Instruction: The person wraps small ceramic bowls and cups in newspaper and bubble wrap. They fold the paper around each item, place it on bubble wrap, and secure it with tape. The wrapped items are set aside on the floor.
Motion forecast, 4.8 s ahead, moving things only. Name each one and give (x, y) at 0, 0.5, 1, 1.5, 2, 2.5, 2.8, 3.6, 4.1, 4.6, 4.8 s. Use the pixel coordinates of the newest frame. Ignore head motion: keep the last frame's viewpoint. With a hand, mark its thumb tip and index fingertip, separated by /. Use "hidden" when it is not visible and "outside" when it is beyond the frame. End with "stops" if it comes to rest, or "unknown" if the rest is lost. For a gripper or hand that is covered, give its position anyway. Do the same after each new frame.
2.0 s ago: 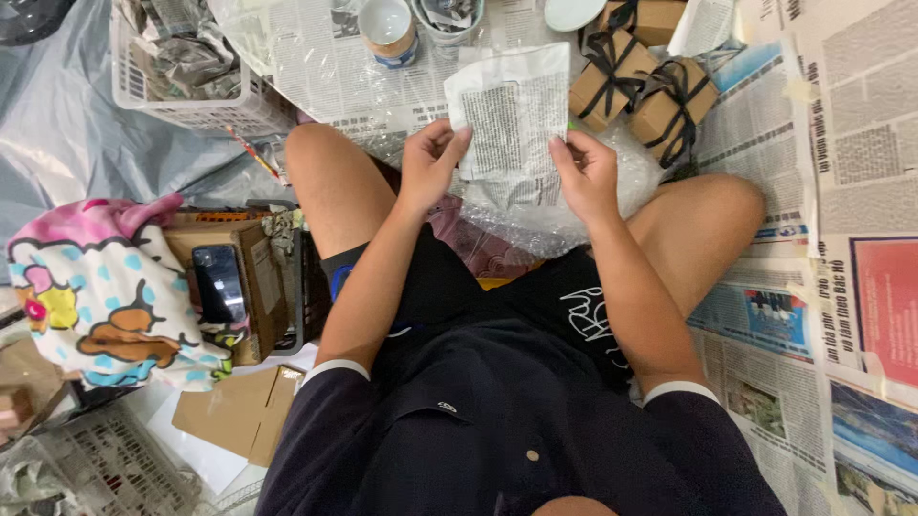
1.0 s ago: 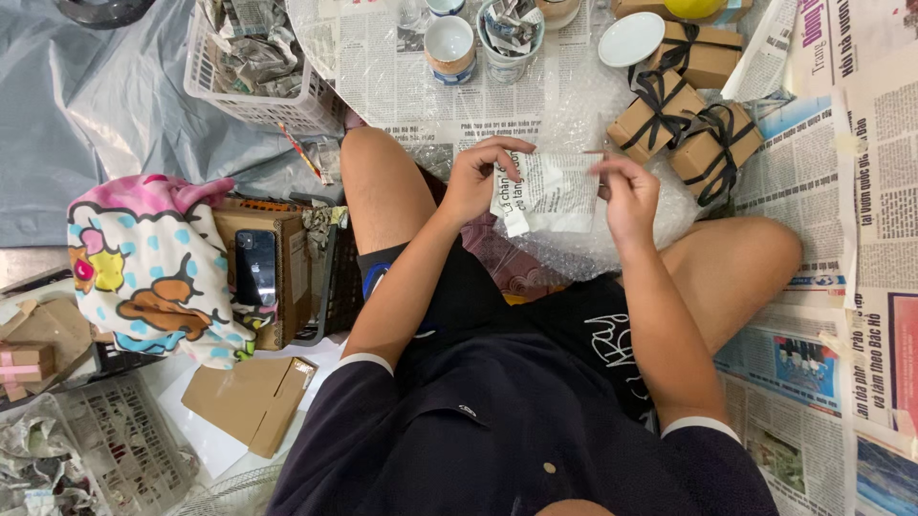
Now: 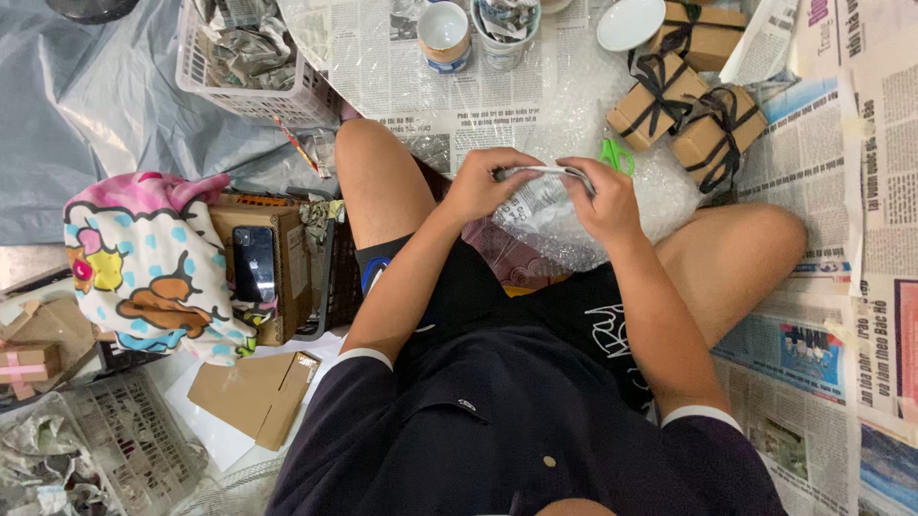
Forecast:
flat newspaper piece with black headline: (541, 183) (544, 184) (545, 200) (557, 163) (554, 163) (544, 167) (547, 173) (549, 184) (546, 201) (546, 157) (547, 154)
left hand: (533, 178)/(540, 164) (530, 174)/(533, 165) (540, 181)/(540, 167) (541, 174)/(543, 163) (524, 153)/(531, 141) (495, 154)/(520, 157) (503, 170)/(525, 151) (535, 186)/(544, 170) (546, 201)/(551, 183) (524, 168)/(527, 156) (528, 170)/(533, 151)
right hand: (563, 174)/(560, 161) (568, 174)/(573, 165) (577, 161)/(580, 155) (581, 172)/(601, 130) (583, 157)/(581, 146) (592, 171)/(574, 164) (578, 167)/(574, 165) (564, 173)/(561, 163) (567, 178)/(560, 169) (564, 166)/(570, 152) (565, 167)/(571, 149)

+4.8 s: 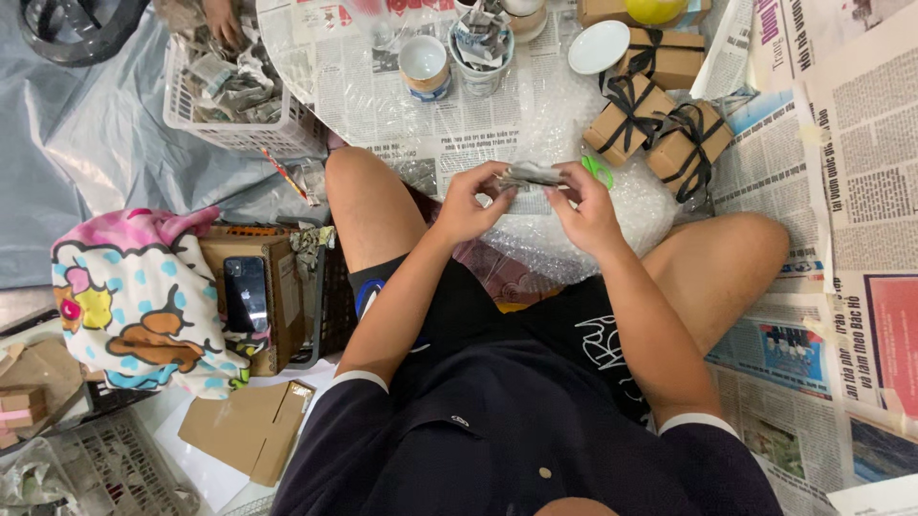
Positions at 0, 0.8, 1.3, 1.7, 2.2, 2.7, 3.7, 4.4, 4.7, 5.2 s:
flat newspaper piece with black headline: (529, 176) (530, 199) (530, 197) (531, 188) (533, 191) (521, 203) (518, 203) (516, 273) (507, 275) (507, 280)
left hand: (512, 192)/(516, 174) (498, 201)/(523, 192) (512, 199)/(516, 179) (518, 197)/(520, 179) (518, 192)/(523, 180) (509, 204)/(512, 191) (507, 203)/(510, 198) (497, 281)/(500, 259) (485, 269)/(492, 259) (480, 281)/(499, 271)
right hand: (547, 188)/(552, 171) (539, 207)/(538, 184) (540, 197)/(543, 179) (544, 192)/(546, 183) (543, 195)/(543, 184) (537, 210)/(532, 193) (534, 218)/(536, 190) (526, 272)/(526, 259) (524, 276)/(519, 267) (528, 281)/(516, 257)

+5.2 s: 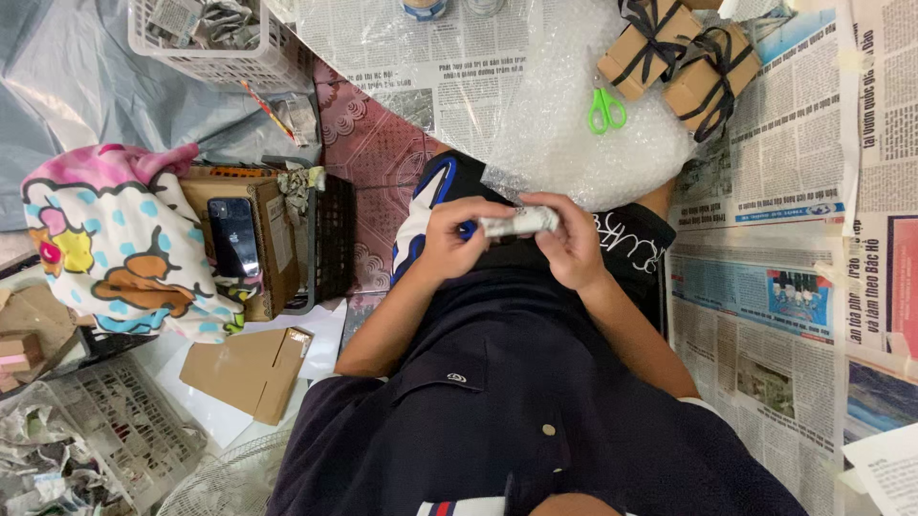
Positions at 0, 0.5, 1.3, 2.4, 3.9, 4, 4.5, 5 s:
flat newspaper piece with black headline: (516, 222) (513, 219) (253, 98) hidden hidden hidden hidden hidden
crumpled newspaper piece with blue lettering: outside outside outside outside (504, 196) (509, 204) (511, 200) (517, 204)
left hand: (487, 224)/(509, 212) (496, 239)/(505, 204) (240, 104)/(226, 117) (479, 125)/(470, 90) (494, 214)/(504, 195) (499, 217)/(509, 199) (533, 260)/(507, 161) (493, 193)/(486, 141)
right hand: (539, 223)/(527, 197) (535, 216)/(531, 197) (506, 132)/(491, 93) outside (533, 202)/(528, 187) (523, 204)/(518, 190) (535, 201)/(540, 163) (532, 202)/(569, 167)

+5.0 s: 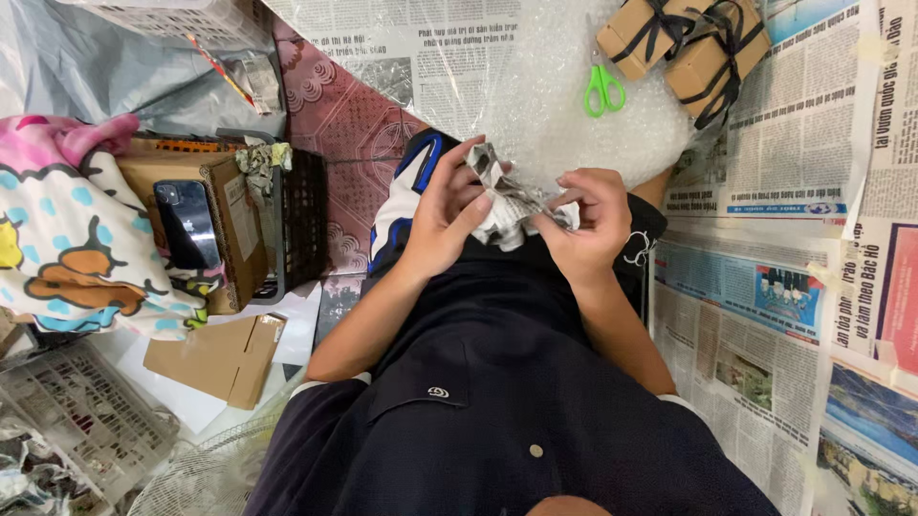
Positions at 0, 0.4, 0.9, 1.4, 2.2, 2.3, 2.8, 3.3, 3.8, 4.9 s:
crumpled newspaper piece with blue lettering: (512, 204) (517, 217) (540, 215) (549, 198) (471, 201) (481, 211) (470, 227) (493, 257) (505, 179) (520, 169)
left hand: (488, 198)/(479, 137) (480, 211)/(490, 147) (500, 208)/(503, 171) (511, 215)/(521, 183) (447, 185)/(442, 181) (489, 207)/(471, 203) (474, 235)/(469, 196) (499, 254)/(491, 234) (417, 157)/(423, 135) (446, 176)/(444, 151)
right hand: (530, 205)/(572, 171) (557, 203)/(574, 176) (581, 187)/(614, 169) (576, 176)/(595, 172) (496, 252)/(551, 224) (476, 263)/(518, 212) (534, 214)/(524, 211) (517, 228)/(520, 216) (646, 166)/(631, 151) (613, 168)/(619, 147)

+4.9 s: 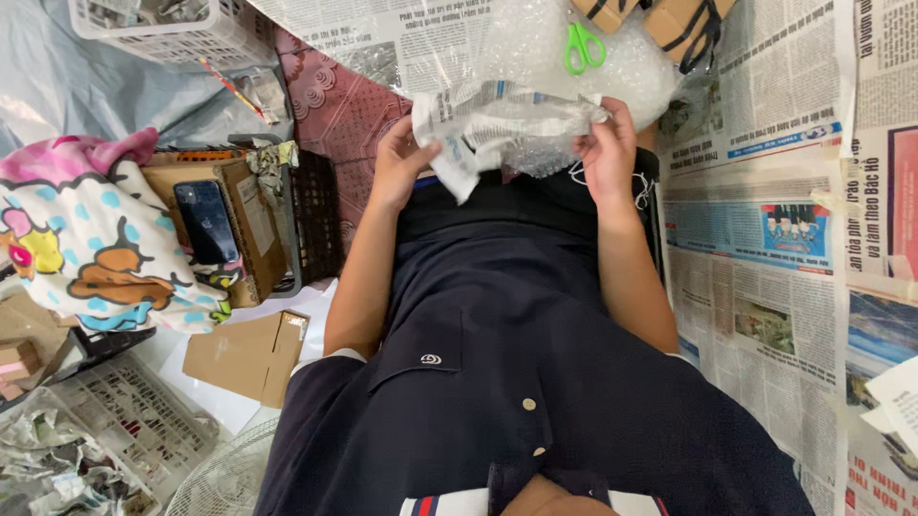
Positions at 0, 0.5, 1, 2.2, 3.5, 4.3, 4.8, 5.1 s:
crumpled newspaper piece with blue lettering: (502, 126) (501, 134) (488, 123) (467, 159) (510, 191) (499, 178) (487, 155) (488, 151)
left hand: (436, 148)/(431, 124) (402, 140)/(415, 139) (411, 129)/(397, 108) (453, 159)/(465, 134) (498, 185)/(507, 164) (479, 178)/(491, 167) (485, 170)/(475, 145) (490, 174)/(481, 150)
right hand: (598, 125)/(602, 104) (611, 127)/(595, 107) (573, 127)/(577, 109) (485, 192)/(487, 147) (509, 192)/(513, 151) (510, 179)/(518, 153) (504, 190)/(505, 163) (509, 188)/(511, 153)

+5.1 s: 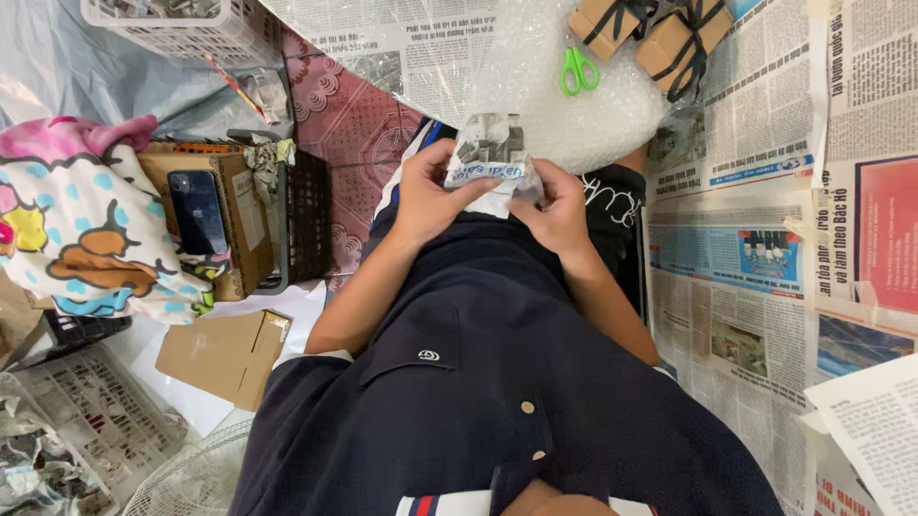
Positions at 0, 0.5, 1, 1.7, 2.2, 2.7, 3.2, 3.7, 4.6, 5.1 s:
crumpled newspaper piece with blue lettering: (491, 162) (502, 173) (491, 205) (496, 196) (502, 205) (509, 178) (503, 137) (339, 68) hidden hidden
left hand: (492, 184)/(484, 160) (488, 186)/(487, 166) (476, 199)/(482, 203) (479, 179)/(474, 162) (493, 196)/(497, 179) (492, 160)/(494, 147) (501, 157)/(487, 113) (336, 69)/(322, 50) (395, 17)/outside (430, 9)/outside
right hand: (508, 199)/(513, 166) (515, 187)/(519, 179) (513, 226)/(507, 173) (517, 217)/(521, 181) (502, 208)/(510, 172) (521, 195)/(527, 163) (518, 143)/(527, 135) (463, 110)/(438, 99) (482, 106)/(469, 99) (493, 109)/(480, 101)

